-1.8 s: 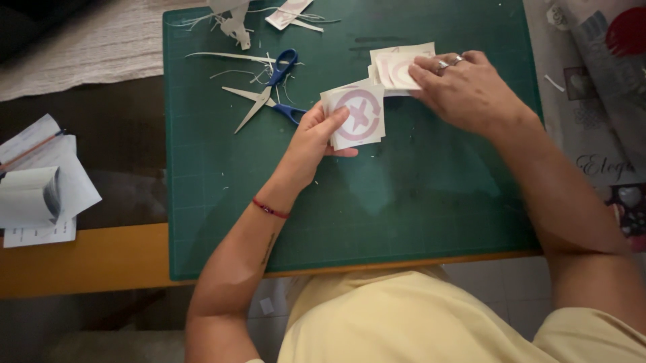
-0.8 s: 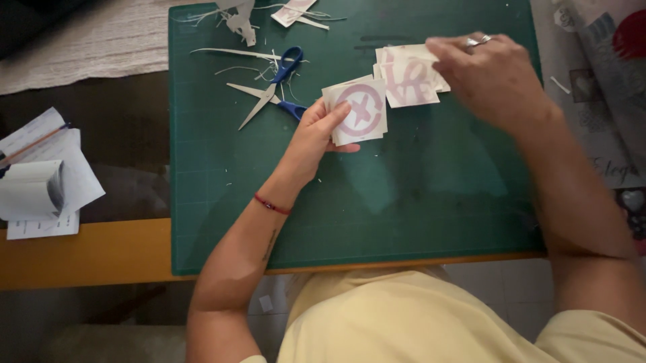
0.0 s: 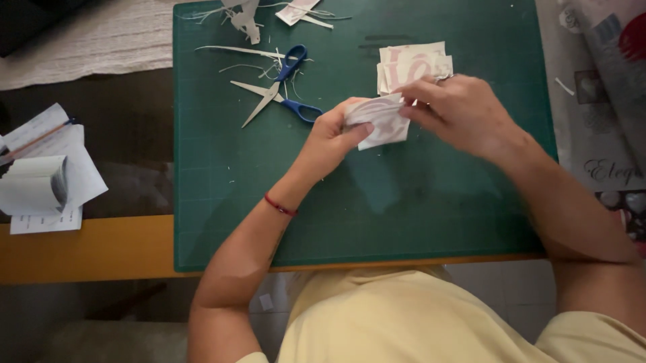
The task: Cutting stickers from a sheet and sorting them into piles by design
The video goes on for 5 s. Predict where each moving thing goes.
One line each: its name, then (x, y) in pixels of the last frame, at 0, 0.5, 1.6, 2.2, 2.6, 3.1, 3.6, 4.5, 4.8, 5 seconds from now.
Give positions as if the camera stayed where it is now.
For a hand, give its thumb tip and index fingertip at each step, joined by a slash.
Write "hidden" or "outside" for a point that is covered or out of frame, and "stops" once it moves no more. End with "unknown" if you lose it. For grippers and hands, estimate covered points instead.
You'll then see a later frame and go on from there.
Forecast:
stack of cut stickers: (378, 120) (377, 123) (386, 160) (395, 146) (395, 142) (384, 121) (385, 125) (385, 132) stops
pink circled X sticker: (381, 123) (379, 126) (386, 162) (385, 145) (385, 134) (384, 122) hidden hidden hidden hidden
pink LOVE sticker: (414, 74) (414, 74) (414, 74) (414, 74) (413, 85) (461, 72) (386, 123) hidden hidden hidden
left hand: (376, 127)/(378, 103) (364, 138)/(372, 105) (380, 149)/(393, 146) (393, 154)/(395, 133) (378, 145)/(388, 138) (368, 127)/(374, 119) (383, 134)/(379, 112) (383, 138)/(391, 127) (381, 135)/(383, 127) (374, 130)/(383, 124)
right hand: (403, 113)/(404, 98) (409, 133)/(396, 117) (406, 151)/(415, 151) (427, 88)/(423, 57) (417, 99)/(420, 55) (490, 52)/(484, 50) (402, 117)/(404, 113) (386, 135)/(387, 115) (392, 134)/(401, 130) (394, 134)/(403, 129)

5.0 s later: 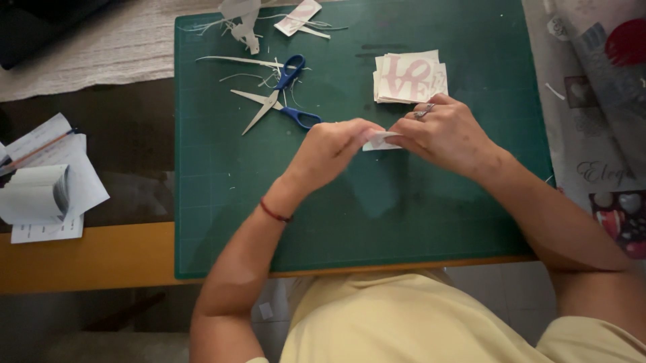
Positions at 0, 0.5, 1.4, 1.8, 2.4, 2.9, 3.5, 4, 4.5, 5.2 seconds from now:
stack of cut stickers: (382, 140) (384, 134) (382, 129) (371, 124) (365, 112) (352, 104) (350, 103) (361, 117) (379, 132) (356, 115)
pink LOVE sticker: (407, 78) (407, 78) (411, 68) (421, 49) (364, 111) (350, 108) (349, 107) hidden hidden hidden
pink LOVE sticker: hidden hidden hidden (410, 74) (410, 74) (410, 74) (408, 80) (366, 116) (362, 116) (356, 116)
left hand: (372, 135)/(380, 130) (382, 142)/(387, 127) (365, 130)/(370, 124) (359, 126)/(364, 110) (341, 102)/(356, 98) (337, 108)/(339, 90) (334, 105)/(335, 92) (357, 109)/(358, 96) (369, 136)/(377, 127) (346, 117)/(348, 102)
right hand: (392, 139)/(401, 135) (385, 148)/(390, 110) (429, 85)/(435, 80) (442, 64)/(448, 64) (389, 124)/(386, 125) (411, 104)/(418, 59) (426, 91)/(434, 92) (381, 136)/(372, 127) (428, 79)/(425, 61) (418, 92)/(413, 81)

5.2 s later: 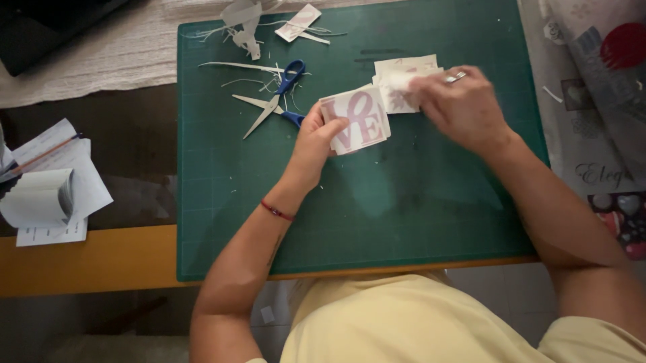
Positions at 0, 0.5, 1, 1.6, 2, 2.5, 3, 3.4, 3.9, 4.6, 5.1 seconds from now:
pink rocket sticker: (403, 82) (373, 121) (356, 115) (365, 120) hidden hidden hidden hidden hidden hidden hidden
pink rocket sticker: hidden (404, 87) (404, 87) (408, 76) (367, 124) (358, 118) (361, 120) hidden hidden hidden hidden
pink rocket sticker: hidden hidden hidden hidden (404, 82) (404, 82) (441, 59) (373, 117) (359, 115) (362, 117) hidden
pink rocket sticker: hidden hidden hidden hidden hidden hidden (401, 83) (401, 83) (401, 83) (406, 80) (354, 120)
left hand: (347, 121)/(348, 107) (348, 115)/(355, 106) (346, 118)/(343, 99) (353, 118)/(354, 106) (364, 124)/(358, 108) (353, 122)/(350, 101) (357, 125)/(352, 104) (355, 118)/(359, 110) stops
right hand: (417, 97)/(412, 86) (380, 135)/(371, 130) (408, 118)/(411, 76) (430, 87)/(419, 76) (377, 150)/(375, 125) (404, 112)/(404, 75) (443, 63)/(442, 60) (384, 136)/(378, 130) (408, 97)/(407, 73) (425, 90)/(421, 83) (423, 82)/(417, 71)

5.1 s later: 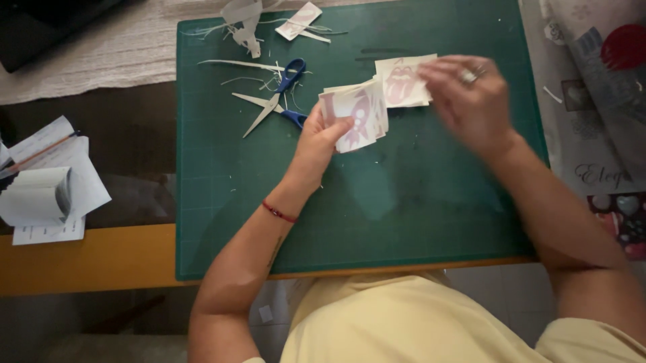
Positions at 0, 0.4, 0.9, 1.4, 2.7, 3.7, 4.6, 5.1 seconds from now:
pink lips-and-tongue sticker: (403, 82) (403, 82) (423, 63) (371, 114) hidden hidden hidden hidden
pink lips-and-tongue sticker: hidden hidden (406, 86) (406, 86) (376, 109) (361, 116) hidden hidden
pink lips-and-tongue sticker: hidden hidden hidden hidden (403, 82) (404, 86) (366, 122) (362, 119)
left hand: (353, 121)/(349, 96) (351, 119)/(348, 96) (354, 121)/(351, 100) (343, 104)/(353, 101) (356, 120)/(356, 102) (351, 118)/(349, 98) (359, 120)/(354, 104) (351, 119)/(347, 101)
right hand: (424, 83)/(419, 71) (414, 115)/(404, 85) (447, 72)/(440, 67) (395, 124)/(391, 121) (390, 127)/(379, 116) (421, 104)/(415, 94) (381, 148)/(371, 120) (418, 104)/(418, 98)

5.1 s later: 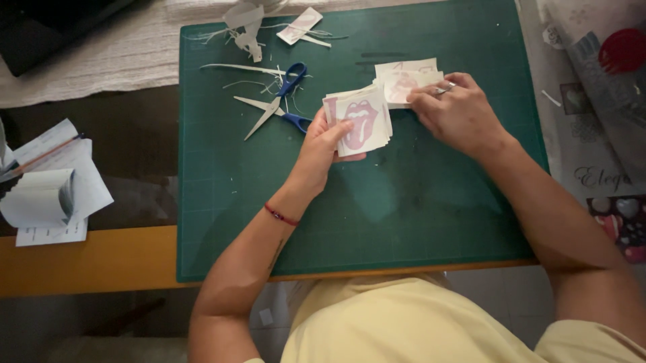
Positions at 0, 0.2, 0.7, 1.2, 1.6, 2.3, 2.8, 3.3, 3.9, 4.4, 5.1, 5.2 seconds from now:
pink lips-and-tongue sticker: (404, 88) (414, 57) (366, 126) (360, 124) (360, 124) hidden hidden hidden hidden hidden hidden hidden
pink CARP monogram sticker: hidden (402, 87) (402, 87) (402, 87) (409, 85) (369, 129) (362, 123) (363, 125) hidden hidden hidden hidden
pink CARP monogram sticker: hidden hidden hidden hidden hidden (406, 93) (403, 93) (409, 98) (369, 128) (369, 128) hidden hidden
pink CARP monogram sticker: hidden hidden hidden hidden hidden hidden hidden hidden (404, 91) (404, 94) (376, 125) (375, 129)
right hand: (417, 108)/(417, 101) (445, 73)/(435, 63) (378, 151)/(376, 126) (410, 109)/(407, 92) (421, 94)/(432, 91) (374, 149)/(373, 135) (411, 109)/(409, 97) (424, 95)/(432, 97) (389, 134)/(385, 113) (409, 109)/(407, 93) (380, 142)/(381, 125) (375, 154)/(382, 125)

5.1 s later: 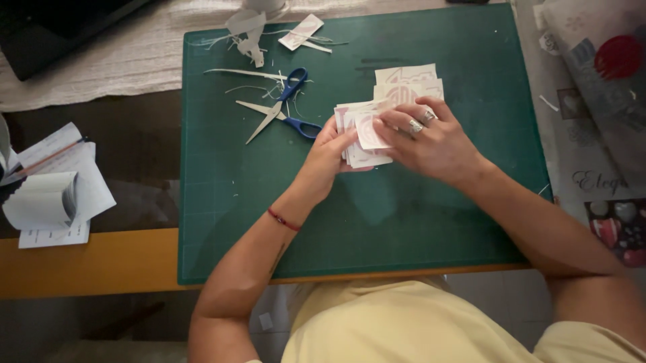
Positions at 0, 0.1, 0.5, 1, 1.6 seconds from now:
pink CARP monogram sticker: (401, 97) (401, 97) (401, 97) (404, 98) (373, 121)
right hand: (380, 145)/(380, 129) (374, 157)/(381, 129) (406, 115)/(405, 84) (416, 109)/(420, 109) (393, 127)/(384, 122)

